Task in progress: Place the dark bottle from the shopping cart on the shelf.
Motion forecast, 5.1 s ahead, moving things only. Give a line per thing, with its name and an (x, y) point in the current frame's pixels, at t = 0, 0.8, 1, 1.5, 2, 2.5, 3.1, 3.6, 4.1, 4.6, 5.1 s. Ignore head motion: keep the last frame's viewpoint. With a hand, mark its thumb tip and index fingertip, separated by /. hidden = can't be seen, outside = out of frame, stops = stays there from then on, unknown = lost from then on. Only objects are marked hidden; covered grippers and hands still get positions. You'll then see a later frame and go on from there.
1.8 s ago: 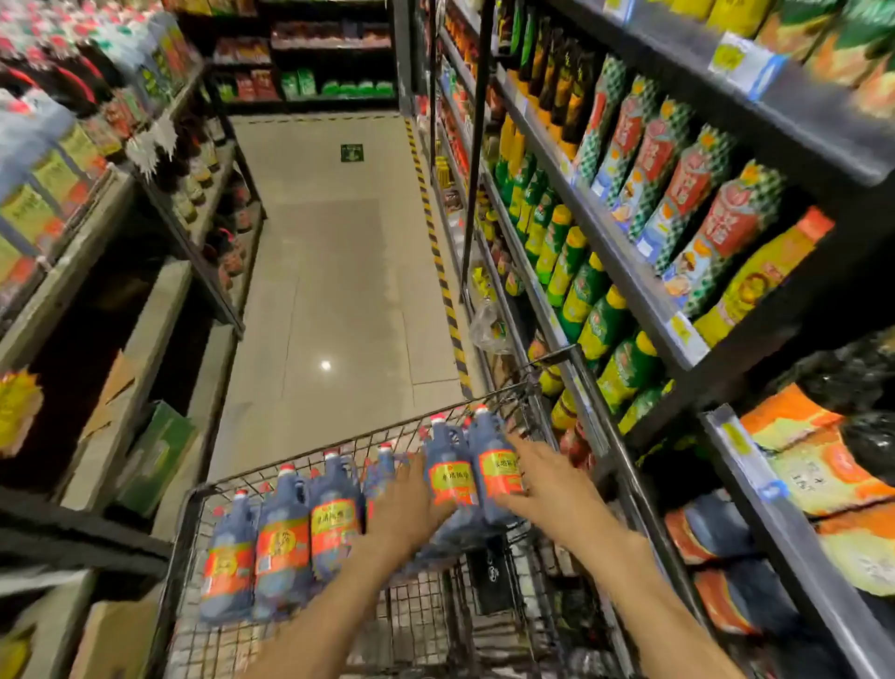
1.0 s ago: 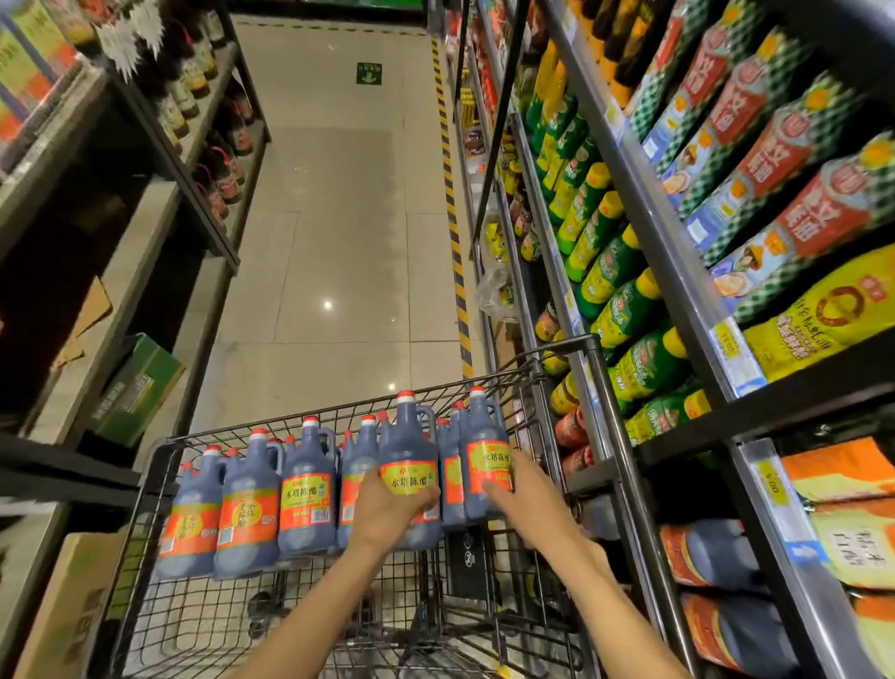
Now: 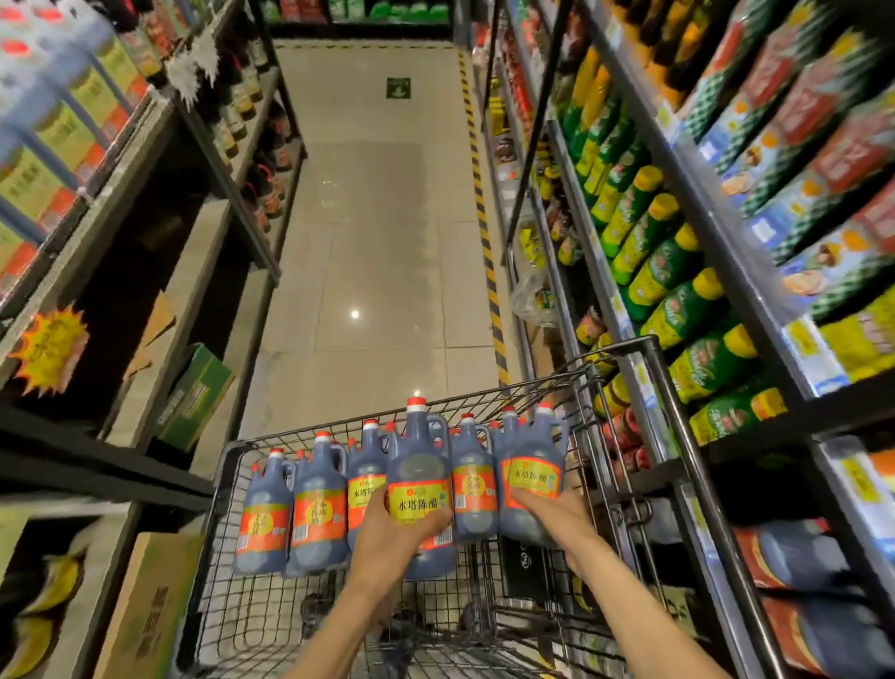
dark vinegar jug, yellow label: (420, 494) outside outside hidden hidden hidden hidden hidden hidden hidden hidden
dark vinegar jug, yellow label: (531, 476) outside outside hidden hidden hidden hidden hidden hidden hidden hidden
left hand: (449, 517)/(416, 487) outside/(654, 663) outside unknown
right hand: (509, 500)/(523, 495) outside outside unknown

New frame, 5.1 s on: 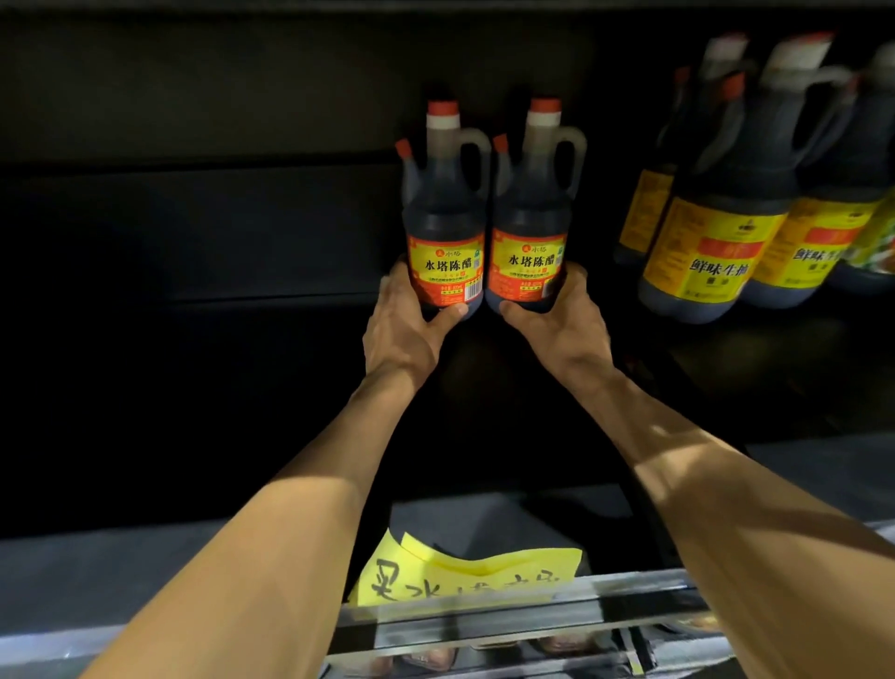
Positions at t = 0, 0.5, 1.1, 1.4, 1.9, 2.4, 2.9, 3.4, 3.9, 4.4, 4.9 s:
dark vinegar jug, yellow label: (445, 231) (445, 234) (445, 292) stops
dark vinegar jug, yellow label: (530, 228) (530, 230) (521, 287) stops
left hand: (463, 304)/(412, 261) (467, 305)/(408, 261) (349, 428)/(311, 364) outside unknown
right hand: (499, 299)/(553, 269) (495, 307)/(553, 270) (443, 450)/(490, 349) (61, 645)/(81, 392) unknown

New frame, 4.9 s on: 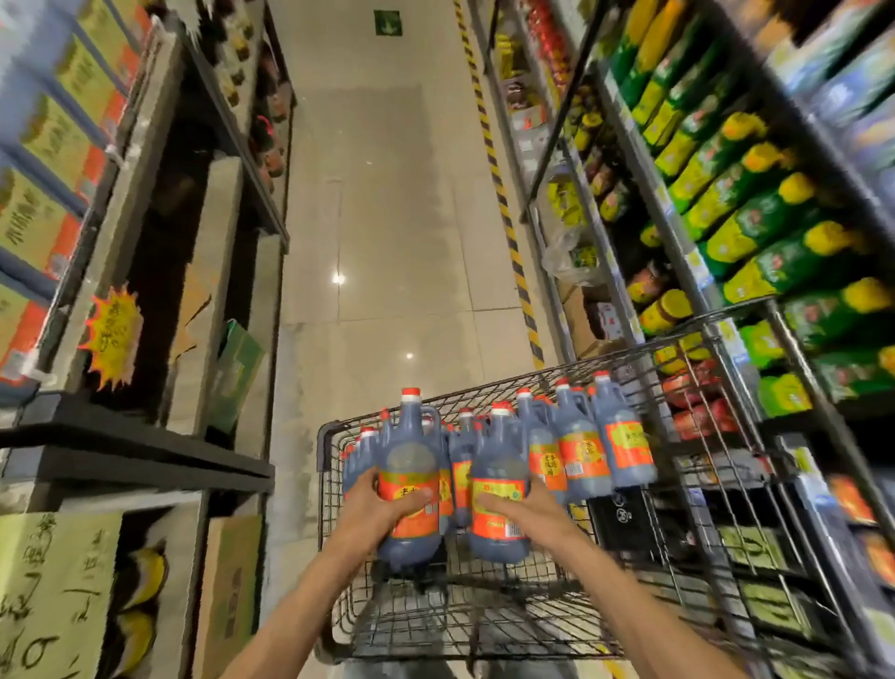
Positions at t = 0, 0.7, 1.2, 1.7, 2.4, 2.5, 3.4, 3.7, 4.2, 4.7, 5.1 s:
dark vinegar jug, orange label: (408, 490) outside outside hidden hidden hidden hidden hidden hidden hidden hidden
dark vinegar jug, yellow label: (499, 490) outside hidden hidden hidden hidden hidden hidden hidden hidden hidden
left hand: (432, 501)/(407, 476) outside/(785, 675) outside unknown
right hand: (478, 503)/(496, 478) outside outside unknown

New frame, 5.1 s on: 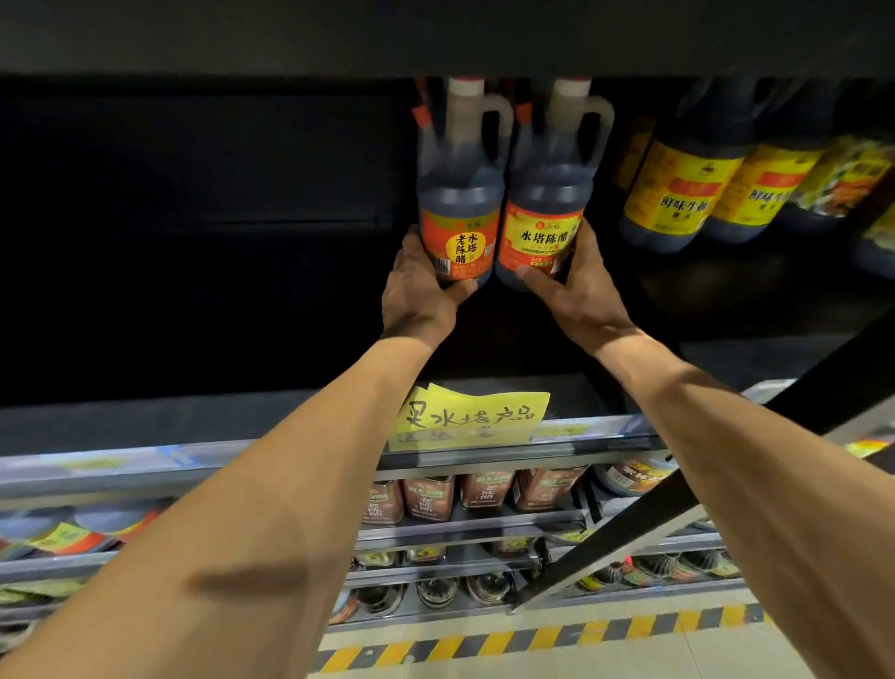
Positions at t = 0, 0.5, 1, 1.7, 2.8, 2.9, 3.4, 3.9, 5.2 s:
dark vinegar jug, orange label: (460, 210) (461, 234) stops
dark vinegar jug, yellow label: (544, 203) (542, 230) stops
left hand: (472, 280)/(420, 229) (419, 331)/(388, 268) outside unknown
right hand: (512, 261)/(560, 215) (512, 302)/(582, 254) (163, 404)/(225, 270) unknown

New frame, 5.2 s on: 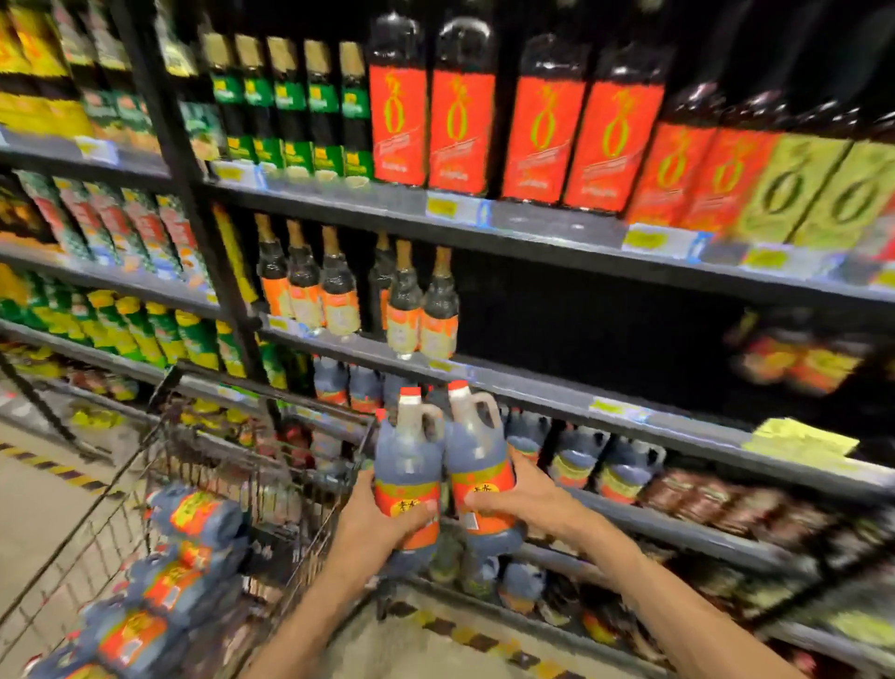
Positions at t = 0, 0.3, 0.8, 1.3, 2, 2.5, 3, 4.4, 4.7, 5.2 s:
dark vinegar jug, orange label: (407, 490) (582, 438) (783, 381) (810, 365) (799, 370) (808, 369) (808, 370) (803, 376) stops
dark vinegar jug, orange label: (480, 476) (646, 452) (855, 427) outside (869, 393) (865, 381) (863, 382) (853, 393) stops
left hand: (437, 508)/(397, 470) (596, 466)/(565, 425) (802, 388)/(750, 369) (835, 384)/(775, 352) (797, 403)/(752, 365) (799, 409)/(762, 375) (797, 410)/(764, 375) (487, 476)/(459, 435) (282, 589)/(243, 557) outside
right hand: (461, 498)/(473, 446) (636, 466)/(637, 429) (853, 426)/(847, 407) outside (852, 410)/outside (833, 403)/(876, 390) (838, 407)/(877, 390) (552, 465)/(552, 409) (347, 547)/(330, 479) (169, 592)/(146, 541)

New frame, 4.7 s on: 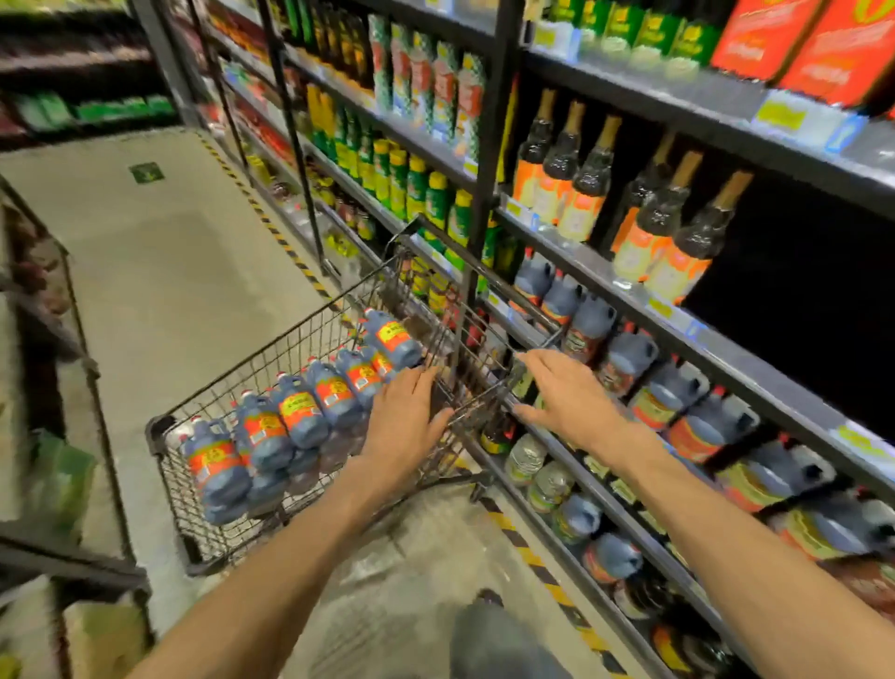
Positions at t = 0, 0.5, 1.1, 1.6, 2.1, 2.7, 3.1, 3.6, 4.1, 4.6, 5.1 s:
dark vinegar jug, orange label: (264, 433) (264, 433) (264, 433) (259, 417) (276, 407) (272, 383) (344, 354) (571, 380) outside outside outside
dark vinegar jug, yellow label: (393, 339) (393, 339) (393, 339) (390, 341) (390, 362) (375, 364) (420, 360) (645, 417) outside outside outside
left hand: (452, 409)/(432, 372) (286, 429)/(258, 418) (280, 418)/(246, 437) (279, 399)/(263, 434) (290, 384)/(270, 415) (289, 373)/(266, 384) (358, 358)/(331, 344) (594, 414)/(561, 365) outside outside outside
right hand: (510, 408)/(517, 349) (370, 372)/(366, 332) (383, 367)/(375, 342) (377, 335)/(391, 333) (359, 348)/(400, 343) (341, 355)/(363, 352) (400, 357)/(399, 332) (632, 418)/(654, 383) outside outside outside

